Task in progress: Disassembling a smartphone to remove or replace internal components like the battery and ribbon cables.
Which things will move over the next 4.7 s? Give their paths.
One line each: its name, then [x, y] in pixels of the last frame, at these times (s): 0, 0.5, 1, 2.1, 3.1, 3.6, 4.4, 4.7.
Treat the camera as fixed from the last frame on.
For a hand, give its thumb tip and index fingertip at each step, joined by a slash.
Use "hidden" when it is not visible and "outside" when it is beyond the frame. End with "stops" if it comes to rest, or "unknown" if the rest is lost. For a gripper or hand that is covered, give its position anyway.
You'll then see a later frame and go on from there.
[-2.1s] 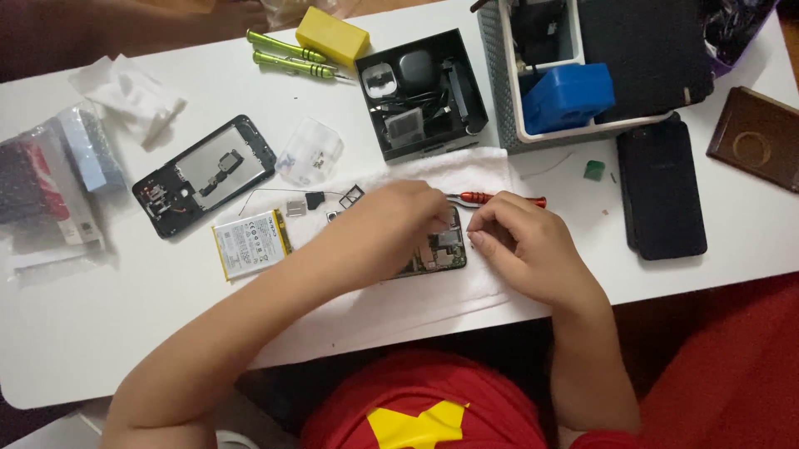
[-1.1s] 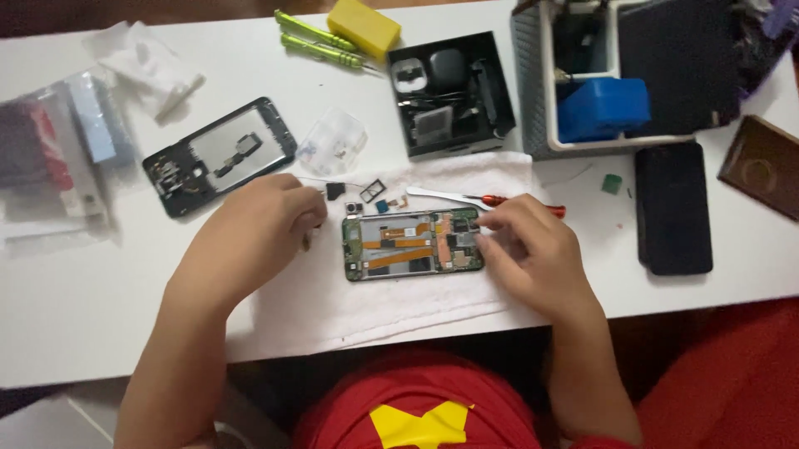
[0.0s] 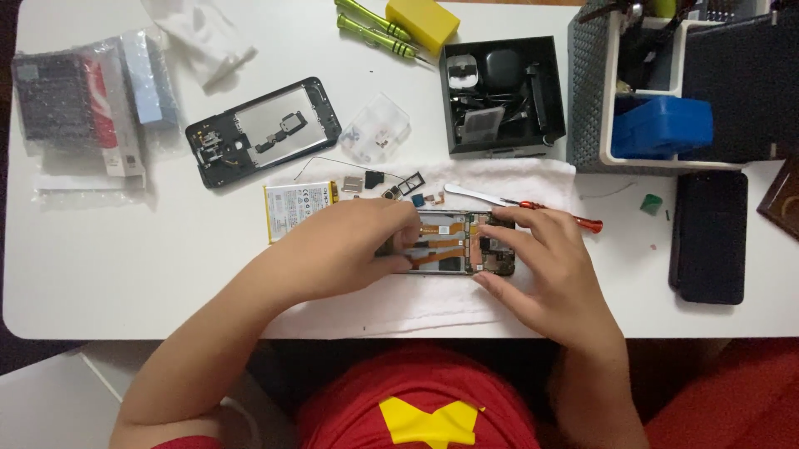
small green circuit board with antenna wire: [385, 251] [385, 251] [385, 251] [385, 251] [385, 251] [388, 257] [409, 247] [411, 245]
left hand: [401, 267]/[404, 245] [401, 228]/[424, 227] [401, 220]/[426, 217] [396, 223]/[416, 216] [403, 236]/[407, 230] [395, 240]/[410, 214] [393, 244]/[409, 217] [397, 250]/[412, 221]
right hand: [479, 270]/[479, 226] [492, 248]/[487, 226] [417, 256]/[416, 245] [404, 260]/[408, 257] [403, 251]/[413, 260] [404, 246]/[406, 255] [405, 260]/[406, 262] [408, 259]/[408, 265]

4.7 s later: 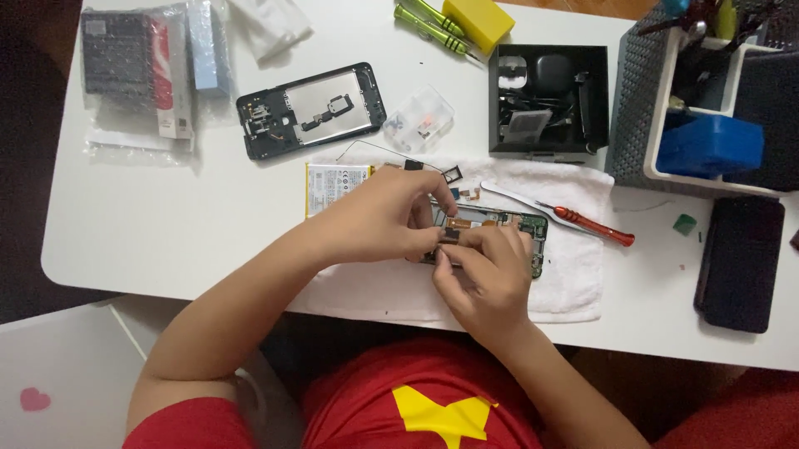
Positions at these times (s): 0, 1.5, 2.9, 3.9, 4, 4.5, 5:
phone midframe with green motherboard: [477, 238] [474, 234] [491, 242] [495, 249] stops
small green circuit board with antenna wire: [449, 234] [381, 232] hidden hidden hidden hidden hidden
left hand: [435, 237]/[452, 211] [393, 222]/[406, 204] [464, 243]/[473, 231] [484, 231]/[498, 231] [484, 232]/[500, 230] stops
right hand: [443, 248]/[443, 253] [461, 247]/[458, 257] [527, 236]/[524, 228] stops

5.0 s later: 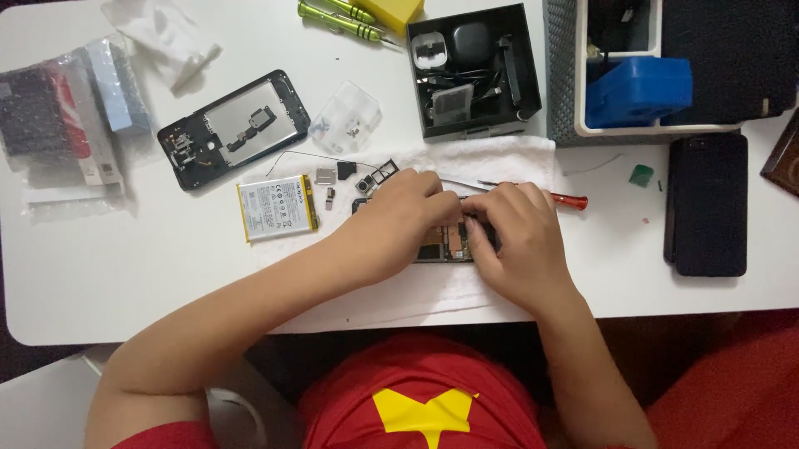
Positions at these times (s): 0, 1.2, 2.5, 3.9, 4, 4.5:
phone midframe with green motherboard: [439, 238] [439, 240] [439, 230] [411, 229] stops
long orange ribbon cable: hidden hidden [432, 255] hidden hidden [284, 259]
left hand: [430, 222]/[450, 218] [423, 228]/[451, 226] [424, 270]/[417, 242] [379, 277]/[386, 264] [354, 276]/[370, 275] [238, 233]/[240, 199]
right hand: [470, 217]/[461, 209] [471, 217]/[462, 209] [471, 218]/[460, 208] [423, 246]/[426, 251] [411, 246]/[415, 247] [457, 225]/[455, 211]

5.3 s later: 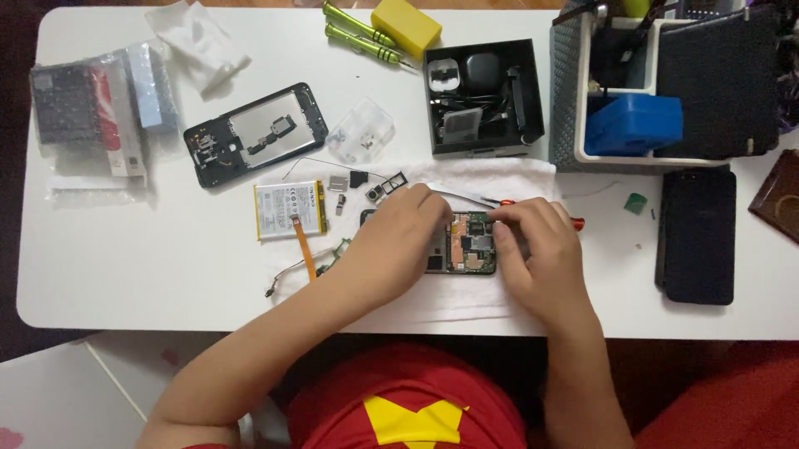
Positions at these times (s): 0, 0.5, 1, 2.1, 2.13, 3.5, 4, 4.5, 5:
phone midframe with green motherboard: [446, 243] [449, 243] [449, 244] [440, 247] [440, 248] [382, 313] [398, 304] [207, 254] [217, 245]
left hand: [424, 227]/[439, 222] [436, 217]/[444, 217] [437, 218]/[446, 215] [424, 283]/[431, 208] [424, 283]/[432, 208] [374, 352]/[385, 281] [394, 343]/[395, 268] [236, 286]/[174, 229] [244, 278]/[194, 219]
right hand: [499, 222]/[490, 214] [457, 275]/[477, 212] [458, 275]/[477, 213] [469, 279]/[487, 209] [469, 280]/[490, 208] [518, 269]/[501, 240] [531, 255]/[536, 238] [682, 211]/[687, 206] [596, 208]/[596, 198]

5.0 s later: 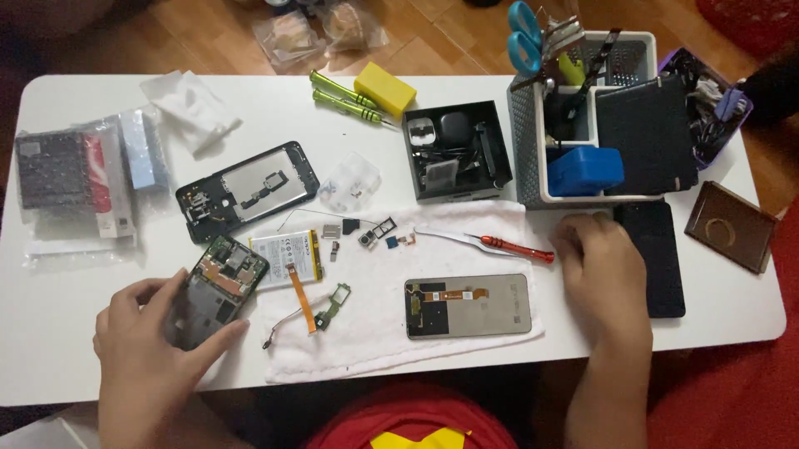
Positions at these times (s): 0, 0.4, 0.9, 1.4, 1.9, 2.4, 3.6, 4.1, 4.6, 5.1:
phone display panel with silver back: [468, 306] [468, 306] [451, 311] [448, 310] [447, 308] [459, 310] [446, 288] stops
left hand: [239, 331]/[186, 275] [348, 344]/[317, 288] [419, 338]/[407, 326] [418, 331]/[391, 338] [419, 333]/[398, 334] [419, 334]/[413, 323] [412, 329]/[400, 279] [414, 330]/[402, 284] stops
right hand: [562, 241]/[561, 232] [564, 240]/[558, 239] [445, 300]/[439, 295] [439, 284]/[451, 292] [446, 294]/[460, 300] [461, 295]/[480, 295] [435, 308]/[437, 303] [441, 297]/[442, 301] [455, 301]/[458, 297] [445, 308]/[439, 299]

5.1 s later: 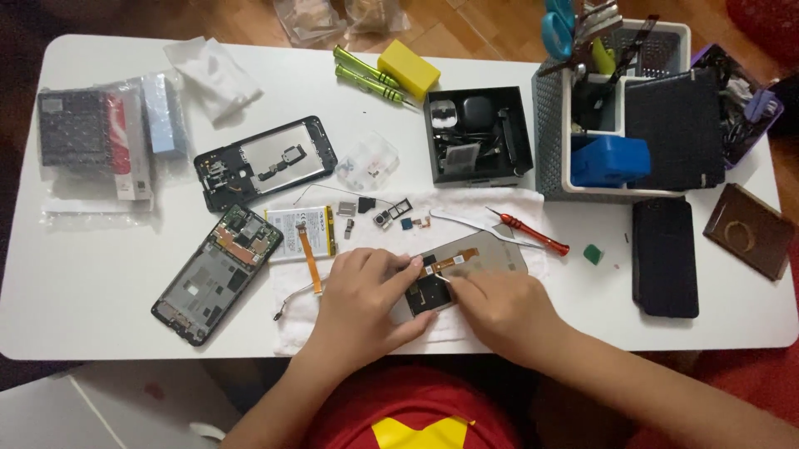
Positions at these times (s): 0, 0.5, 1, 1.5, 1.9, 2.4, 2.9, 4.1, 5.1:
thin pale strip: [443, 279] [448, 274] [446, 255] hidden hidden hidden hidden hidden [471, 308]
left hand: [432, 311]/[419, 266] [431, 314]/[418, 266] [431, 311]/[417, 266] [430, 312]/[417, 268] [433, 312]/[418, 268] [436, 324]/[420, 284] [439, 342]/[420, 279] [445, 336]/[424, 280] [445, 336]/[425, 279]
right hand: [458, 290]/[454, 281] [460, 282]/[461, 279] [458, 269]/[468, 285] [486, 272]/[488, 287] [518, 260]/[520, 267] [527, 260]/[524, 268] [535, 261]/[541, 281] [531, 302]/[535, 298] [481, 332]/[493, 346]

